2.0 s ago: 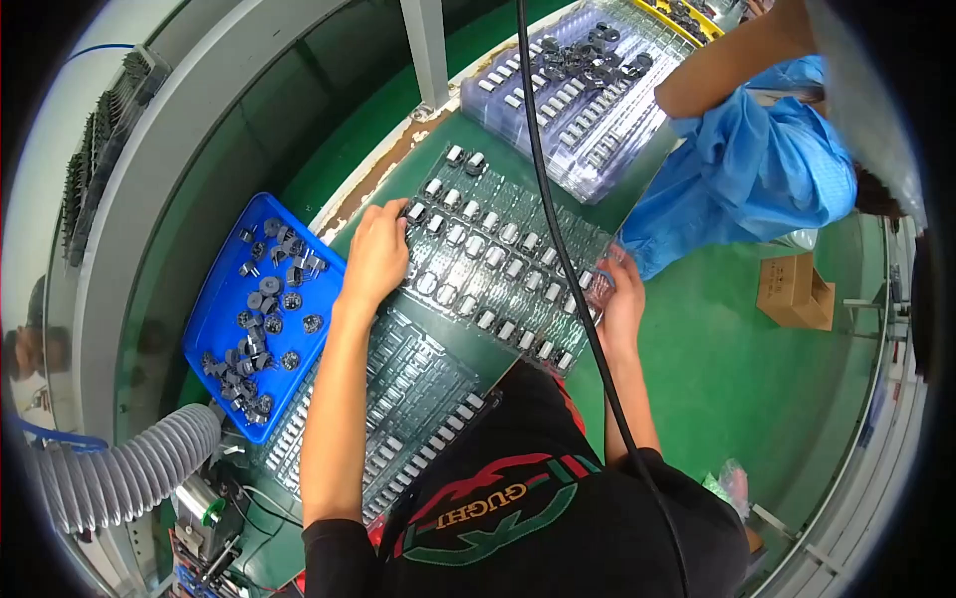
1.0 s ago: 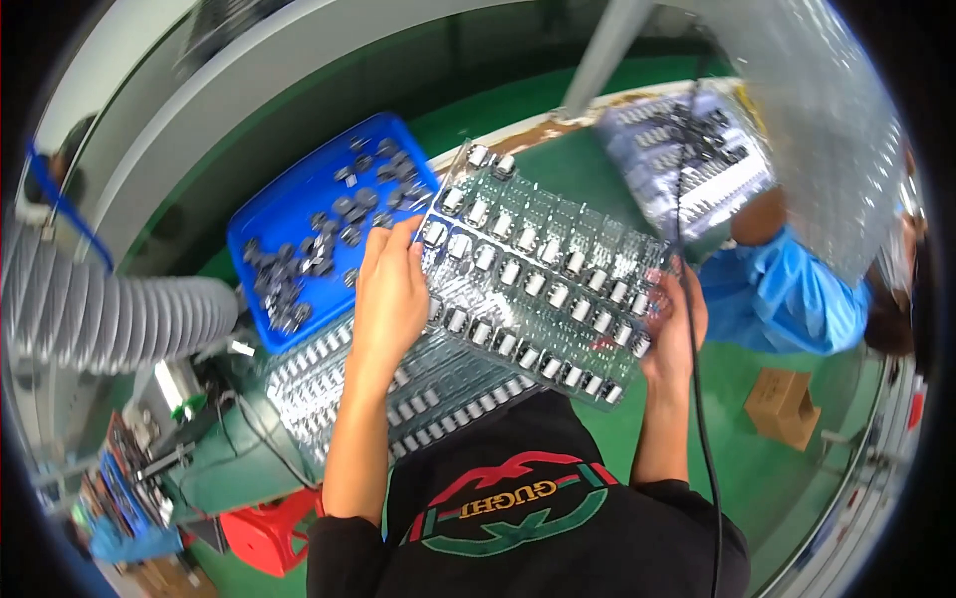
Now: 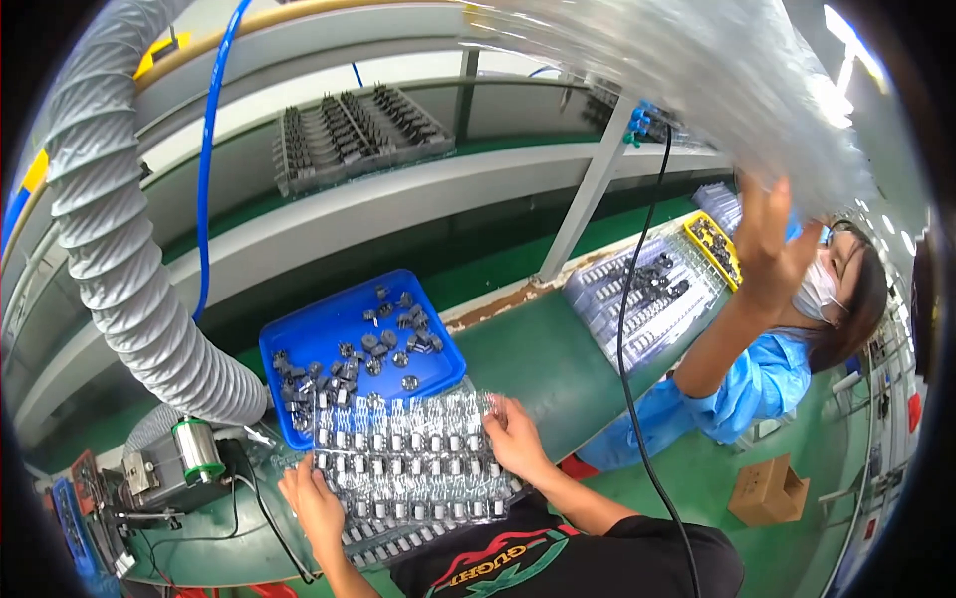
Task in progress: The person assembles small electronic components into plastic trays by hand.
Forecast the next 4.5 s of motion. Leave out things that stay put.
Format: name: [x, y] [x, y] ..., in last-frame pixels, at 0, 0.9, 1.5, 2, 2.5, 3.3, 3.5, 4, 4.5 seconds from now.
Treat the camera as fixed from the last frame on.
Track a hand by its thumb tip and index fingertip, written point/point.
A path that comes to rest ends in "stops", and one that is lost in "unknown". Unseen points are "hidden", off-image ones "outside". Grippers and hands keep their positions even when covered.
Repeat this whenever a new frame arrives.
left hand: [314, 475]/[308, 458] [269, 465]/[257, 441] outside outside outside [512, 15]/outside [508, 14]/outside [503, 22]/outside [500, 29]/outside
right hand: [488, 414]/[489, 398] [545, 450]/[551, 430] [856, 136]/[819, 114] outside outside outside outside outside [544, 4]/outside

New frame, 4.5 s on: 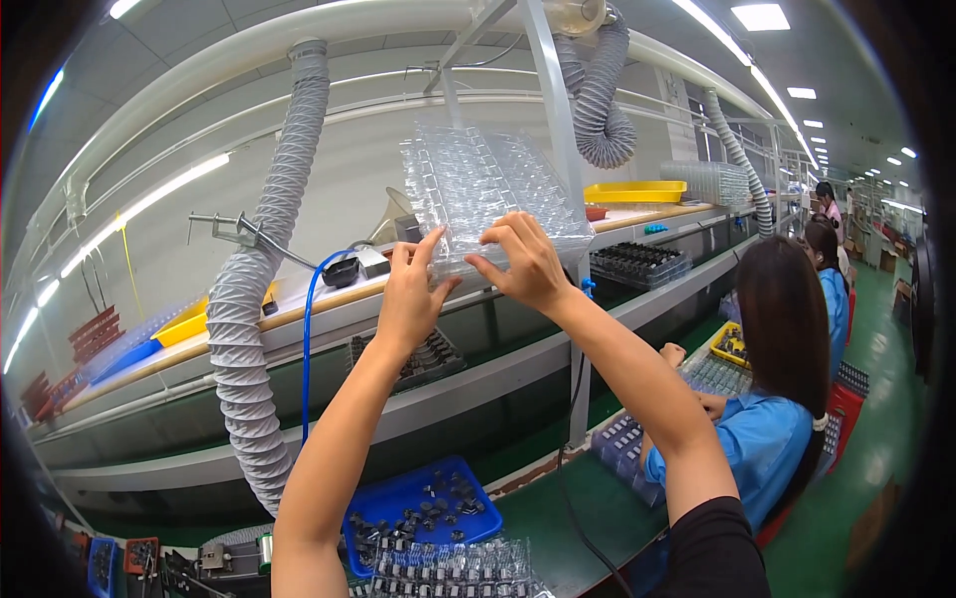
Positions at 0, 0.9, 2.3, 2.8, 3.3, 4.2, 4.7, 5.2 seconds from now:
clear empty plastic tray: [490, 182] [487, 107] [803, 453] [694, 570] [570, 569] [581, 525] [550, 524] [550, 524]
left hand: [457, 280]/[442, 227] [466, 282]/[485, 228] unknown
right hand: [469, 259]/[486, 239] [521, 131]/[523, 118] [846, 521]/[851, 482] outside/[752, 572] outside [584, 597]/[590, 569] [539, 578]/[532, 568] [441, 571]/[436, 560]

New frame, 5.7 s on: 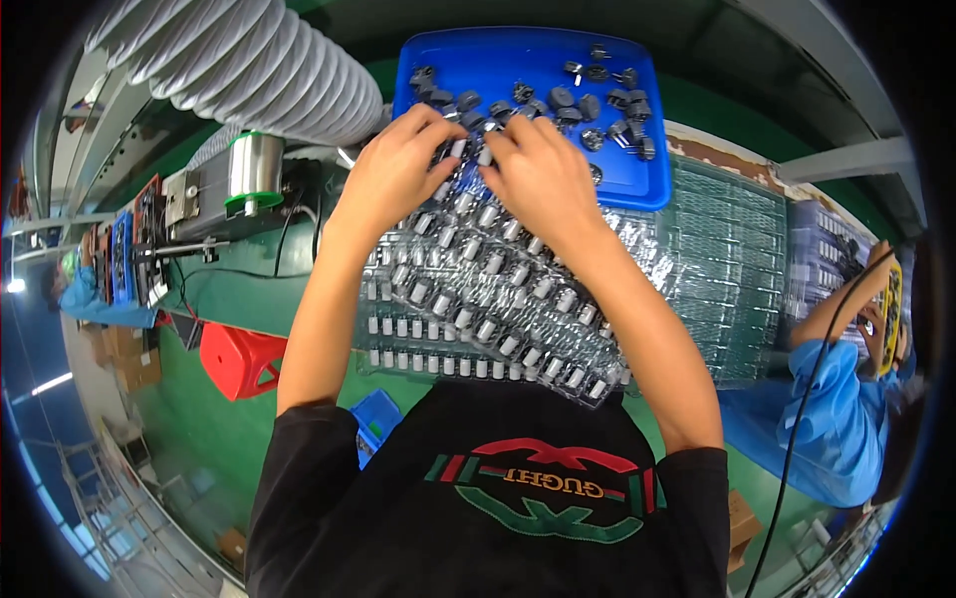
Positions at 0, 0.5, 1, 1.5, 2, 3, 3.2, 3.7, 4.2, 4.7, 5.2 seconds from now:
small grey and silver component: [485, 154] [713, 199] [698, 178] [673, 174] stops
small grey and silver component: [456, 148] [453, 153] [456, 202] [516, 251] [614, 248] [668, 195] [678, 195] stops
small grey and silver component: hidden hidden hidden hidden [460, 206] [460, 206] [460, 206] [460, 206] [474, 193] [489, 180] [682, 218]
left hand: [452, 162]/[460, 132] [451, 168]/[457, 135] [457, 216]/[461, 175] [521, 266]/[528, 227] [599, 267]/[626, 206] [384, 233]/[378, 204] [406, 227]/[394, 200] [433, 208]/[446, 175] [426, 210]/[436, 183] stops
right hand: [492, 168]/[497, 140] [696, 213]/[700, 181] [693, 186]/[701, 165] [679, 185]/[680, 168] [601, 269]/[621, 230] [679, 209]/[676, 190] [686, 210]/[682, 195] [630, 213]/[627, 191] [452, 220]/[453, 194] [488, 192]/[487, 172] [680, 218]/[690, 211]

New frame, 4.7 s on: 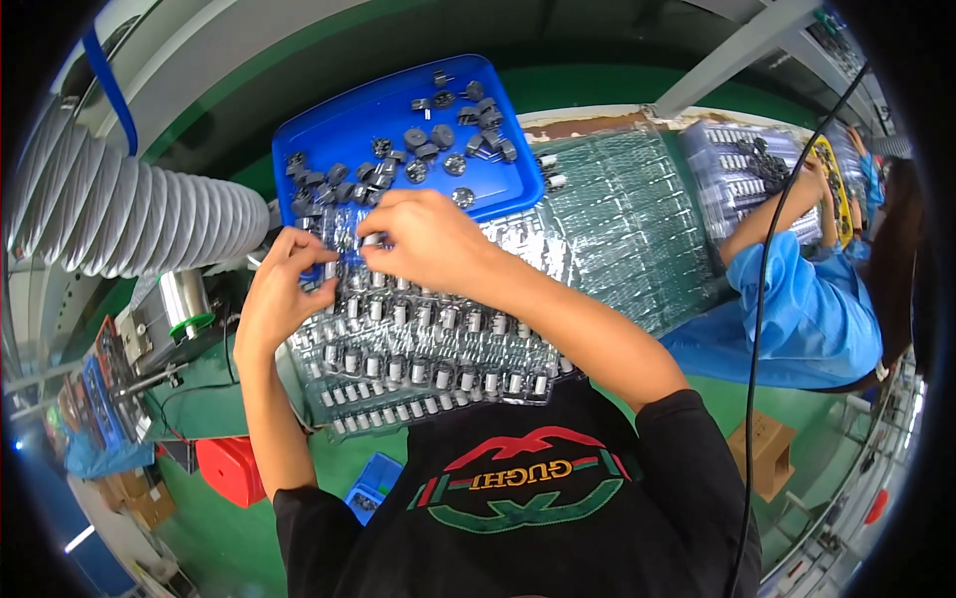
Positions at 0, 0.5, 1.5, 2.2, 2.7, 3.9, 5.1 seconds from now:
small grey and silver component: [370, 239] [572, 196] [561, 199] [559, 196] hidden [565, 198] [565, 198]
small grey and silver component: [329, 271] [327, 270] [535, 224] [543, 211] [583, 198] [570, 215] [573, 219]
left hand: [328, 284]/[331, 256] [328, 286]/[327, 255] [527, 234]/[531, 210] [534, 224]/[536, 200] [581, 215]/[600, 173] [559, 238]/[559, 218] [532, 245]/[532, 222]
right hand: [376, 250]/[371, 231] [570, 197]/[580, 186] [558, 201]/[571, 195] [559, 198]/[557, 191] [586, 195]/[582, 186] [569, 204]/[572, 203] [573, 201]/[578, 204]

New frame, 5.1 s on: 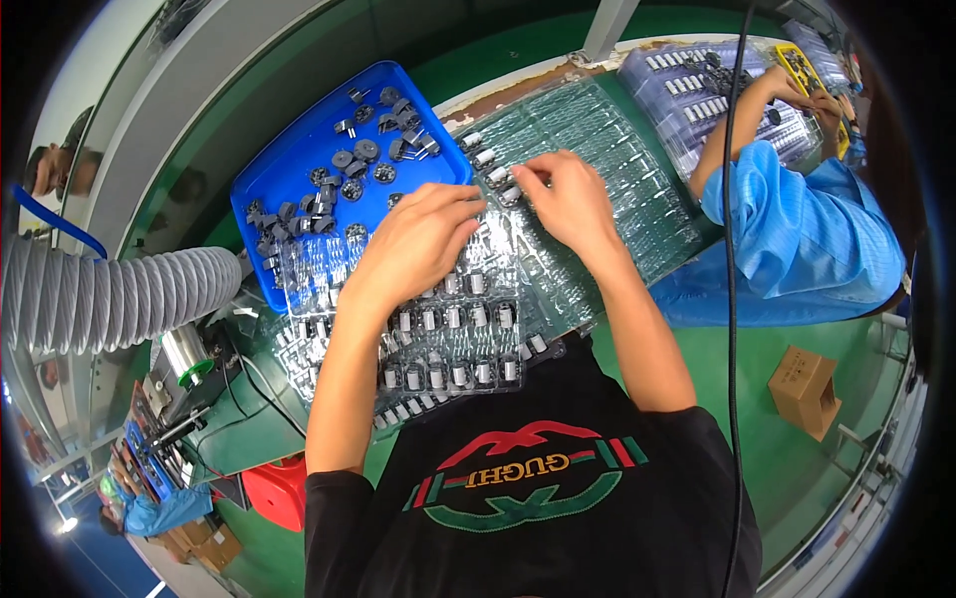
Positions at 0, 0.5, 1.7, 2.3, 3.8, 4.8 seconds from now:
small grey and silver component: [476, 283] [479, 282] [526, 214] stops
small grey and silver component: hidden [428, 286] [428, 290] [450, 271] [535, 237] [538, 238]
small grey and silver component: hidden [453, 285] [453, 285] [453, 285] [453, 285] [573, 239]
left hand: [474, 232]/[472, 208] [423, 307]/[426, 273] [431, 307]/[434, 277] [446, 291]/[450, 224] [421, 264]/[422, 241] [405, 314]/[413, 286]
right hand: [512, 175]/[522, 177] [483, 299]/[483, 269] [533, 213]/[534, 206] [459, 278]/[458, 248] [530, 239]/[530, 227] [565, 246]/[575, 231]

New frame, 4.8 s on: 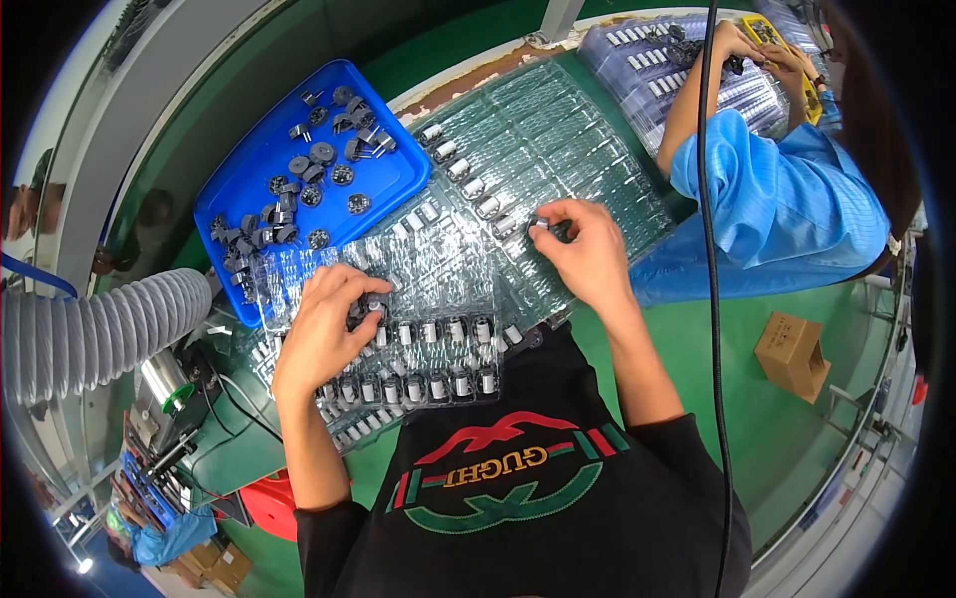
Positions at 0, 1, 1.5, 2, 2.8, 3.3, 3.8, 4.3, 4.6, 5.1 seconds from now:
small grey and silver component: [541, 226] [503, 256] [519, 247] stops
small grey and silver component: [375, 306] [411, 297] [542, 265] [547, 254] [534, 267] stops
small grey and silver component: hidden hidden hidden hidden [331, 307] [332, 312] [320, 308] [481, 311] [571, 271] [555, 280]
left hand: [375, 318]/[380, 288] [413, 312]/[406, 249] [402, 308]/[396, 258] [357, 317]/[346, 283] [305, 314]/[296, 283] [328, 326]/[325, 297] [322, 320]/[320, 283] [474, 333]/[466, 266] [509, 332]/[521, 295] [536, 367]/[539, 318]
right hand: [532, 233]/[542, 217] [496, 274]/[498, 241] [541, 261]/[536, 235] [557, 251]/[556, 242] [547, 253]/[548, 249] [553, 249]/[553, 243] [556, 249]/[554, 240] [491, 334]/[488, 295] [570, 281]/[575, 257] [564, 284]/[567, 266]

